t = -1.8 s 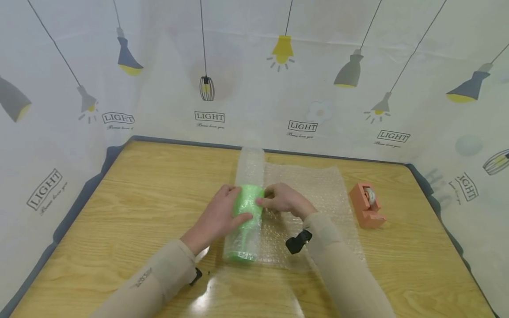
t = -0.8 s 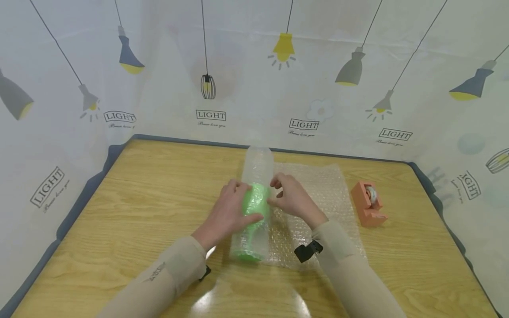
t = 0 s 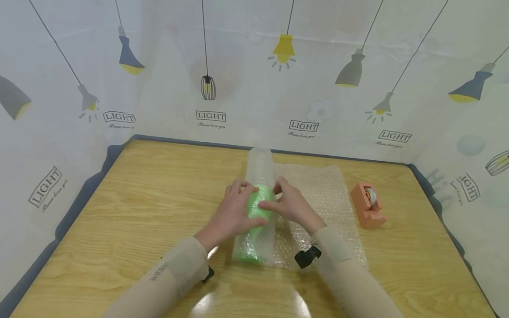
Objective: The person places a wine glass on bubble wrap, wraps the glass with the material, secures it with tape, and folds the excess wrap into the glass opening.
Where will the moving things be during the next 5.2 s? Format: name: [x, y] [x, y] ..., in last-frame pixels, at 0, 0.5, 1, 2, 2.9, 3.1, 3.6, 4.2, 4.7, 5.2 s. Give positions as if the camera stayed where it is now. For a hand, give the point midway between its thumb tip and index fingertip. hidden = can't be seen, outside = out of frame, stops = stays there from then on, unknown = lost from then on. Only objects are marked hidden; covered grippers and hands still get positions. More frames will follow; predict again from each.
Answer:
green wine glass: [256, 221] [258, 222] [258, 222] [245, 222] [247, 223] [248, 223] [249, 223] [251, 224] [254, 225] [257, 225]
bubble wrap sheet: [287, 219] [289, 221] [290, 221] [272, 219] [272, 219] [273, 219] stops
left hand: [264, 202] [257, 199] [257, 201] [252, 202] [255, 203] [255, 199] [248, 197] [250, 199] stops
right hand: [266, 197] [270, 200] [271, 202] [262, 202] [265, 203] [265, 203] [265, 205] [265, 208] [269, 207] [274, 206]

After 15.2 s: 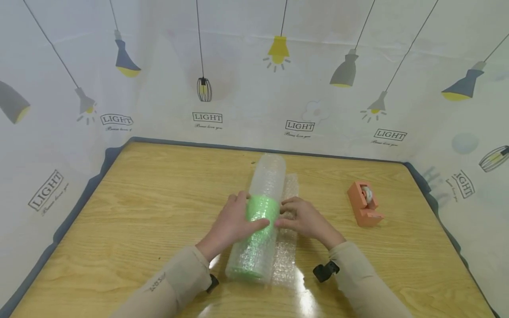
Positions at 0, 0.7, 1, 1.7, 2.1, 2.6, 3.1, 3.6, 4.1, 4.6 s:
left hand: [260, 206] [253, 203] [255, 204] [255, 200] [261, 201] [262, 201] [262, 201] [262, 200] [258, 194] [254, 191]
right hand: [276, 216] [278, 217] [280, 217] [277, 214] [280, 216] [282, 214] [282, 206] stops

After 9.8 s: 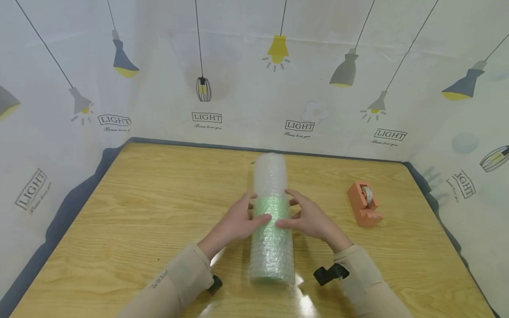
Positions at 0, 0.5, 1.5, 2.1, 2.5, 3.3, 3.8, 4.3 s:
left hand: [264, 202] [263, 202] [267, 203] [268, 202] [267, 202] [269, 203] [273, 204] [276, 204]

